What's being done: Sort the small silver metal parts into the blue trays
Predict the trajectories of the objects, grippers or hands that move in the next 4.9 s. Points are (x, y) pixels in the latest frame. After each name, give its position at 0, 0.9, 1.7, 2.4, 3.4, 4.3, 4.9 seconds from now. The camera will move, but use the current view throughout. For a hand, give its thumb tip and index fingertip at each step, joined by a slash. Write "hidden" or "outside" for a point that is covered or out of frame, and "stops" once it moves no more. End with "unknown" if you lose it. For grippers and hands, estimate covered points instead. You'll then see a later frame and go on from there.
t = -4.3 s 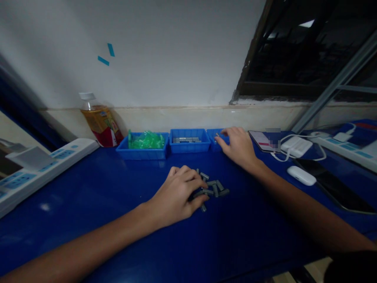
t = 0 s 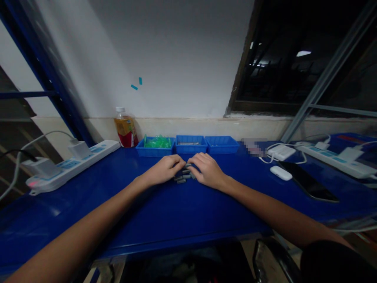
silver metal cylinder: hidden hidden (181, 159) (183, 160) (185, 161) (179, 140) hidden
left hand: (185, 163)/(184, 168) (174, 164)/(175, 165) (181, 158)/(178, 156) (181, 160)/(181, 168) (183, 159)/(182, 164) (177, 177)/(178, 171) (175, 171)/(173, 170)
right hand: (189, 167)/(188, 164) (194, 141)/(193, 142) (183, 165)/(182, 164) (185, 161)/(186, 161) (186, 165)/(184, 164) (181, 142)/(180, 141) (182, 143)/(183, 140)

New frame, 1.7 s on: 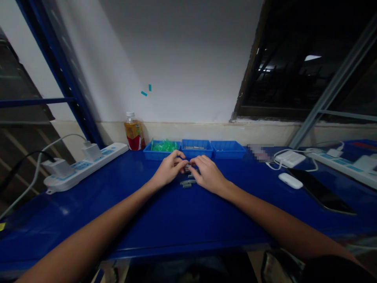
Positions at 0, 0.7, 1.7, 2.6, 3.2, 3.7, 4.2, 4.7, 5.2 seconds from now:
silver metal cylinder: hidden hidden hidden hidden (180, 173) (181, 173) (181, 171) (187, 169) (186, 166)
silver metal cylinder: (188, 164) (189, 165) (191, 165) (185, 144) hidden hidden hidden hidden hidden
left hand: (188, 162)/(184, 160) (188, 164)/(187, 172) (189, 163)/(188, 168) (183, 180)/(184, 174) (181, 174)/(179, 174) (181, 175)/(178, 174) (181, 173)/(178, 173) (187, 169)/(184, 171) (186, 167)/(184, 169)
right hand: (189, 169)/(189, 168) (192, 165)/(192, 165) (192, 170)/(190, 168) (187, 146)/(186, 145) (188, 146)/(189, 144) (197, 150)/(194, 150) (193, 148)/(193, 147) (197, 148)/(193, 148) (199, 145)/(194, 144)

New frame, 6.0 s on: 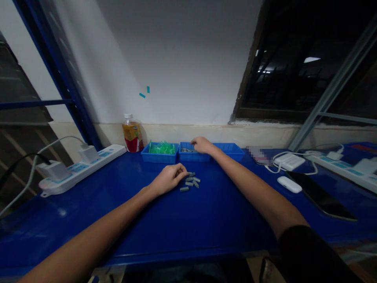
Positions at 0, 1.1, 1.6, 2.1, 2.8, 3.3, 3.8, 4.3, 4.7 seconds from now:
silver metal cylinder: hidden hidden hidden hidden hidden hidden hidden (189, 185) (188, 175)
silver metal cylinder: hidden hidden hidden hidden (192, 178) (191, 176) (201, 145) hidden hidden
silver metal cylinder: (188, 173) (187, 164) (194, 148) hidden hidden hidden hidden hidden hidden
left hand: (189, 173)/(187, 176) (185, 161)/(183, 169) unknown
right hand: (196, 147)/(191, 147) (189, 165)/(188, 164) (195, 148)/(195, 148) (195, 156)/(192, 158) (192, 185)/(190, 180) (192, 180)/(191, 178) (200, 149)/(202, 149) (200, 151)/(196, 150) (198, 151)/(193, 151)

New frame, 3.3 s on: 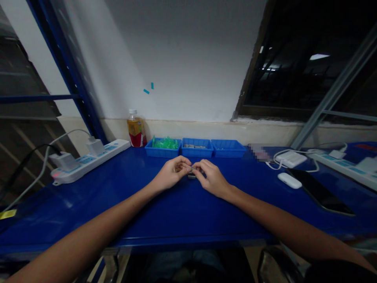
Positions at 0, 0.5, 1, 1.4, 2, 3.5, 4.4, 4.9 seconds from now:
silver metal cylinder: hidden hidden (190, 177) (190, 167) (185, 162) hidden hidden hidden
silver metal cylinder: (193, 167) (202, 140) hidden hidden hidden hidden hidden hidden
left hand: (193, 168)/(190, 165) (193, 180)/(194, 175) (189, 177)/(190, 177) (188, 169)/(190, 168) (185, 161)/(183, 163) (189, 161)/(189, 159) (192, 166)/(192, 166) (192, 163)/(193, 164)
right hand: (193, 171)/(192, 169) (201, 143)/(203, 143) (202, 145)/(197, 145) (199, 145)/(195, 146) (188, 167)/(186, 167) (193, 160)/(190, 161) (187, 141)/(187, 140) (191, 143)/(190, 144)

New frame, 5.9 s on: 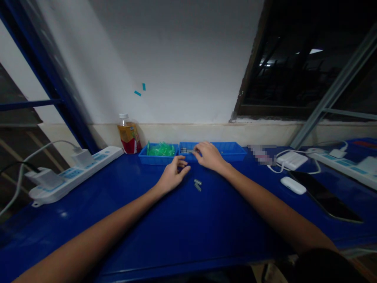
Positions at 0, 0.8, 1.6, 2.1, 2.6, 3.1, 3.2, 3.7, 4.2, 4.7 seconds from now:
silver metal cylinder: (198, 187) (198, 187) (198, 187) (191, 177) (192, 177) (192, 177) (190, 176) (188, 163) (189, 158) (188, 140)
silver metal cylinder: (198, 182) (197, 180) (198, 142) hidden hidden hidden hidden hidden hidden hidden
left hand: (189, 167)/(187, 159) (196, 179)/(196, 180) (196, 181)/(201, 169) (195, 181)/(197, 180) (195, 181)/(197, 180) (195, 181)/(197, 181) (194, 180)/(197, 179) (190, 169)/(190, 170) stops
right hand: (193, 153)/(194, 152) (194, 148)/(189, 148) (199, 144)/(199, 144) (199, 146)/(197, 146) (198, 147)/(198, 147) (197, 150)/(194, 149) (196, 149)/(194, 149) (194, 175)/(191, 174) (193, 171)/(190, 170) (190, 147)/(191, 146)

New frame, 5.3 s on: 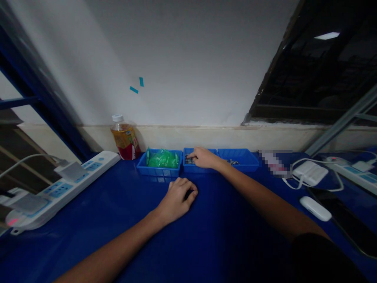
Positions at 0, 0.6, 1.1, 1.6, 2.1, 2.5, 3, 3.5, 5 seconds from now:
blue tray of metal cylinders: (199, 161) (199, 161) (199, 161) (199, 161) (199, 161) (199, 161) (203, 160) (205, 170) (210, 181)
blue tray of small screws: (238, 160) (238, 160) (238, 160) (238, 160) (238, 160) (238, 160) (241, 161) (241, 164) (253, 177)
left hand: (196, 191)/(196, 194) (200, 186)/(202, 187) (218, 190)/(219, 187) (216, 188)/(216, 185) (215, 188)/(216, 184) (209, 164)/(212, 164) (199, 155)/(198, 157) (217, 178)/(208, 179) unknown
right hand: (194, 158)/(185, 157) (230, 188)/(222, 186) (227, 186)/(223, 183) (232, 180)/(229, 169) (229, 176)/(228, 164) (230, 177)/(230, 167) (233, 176)/(237, 172) (250, 166)/(255, 161) (207, 179)/(212, 159)

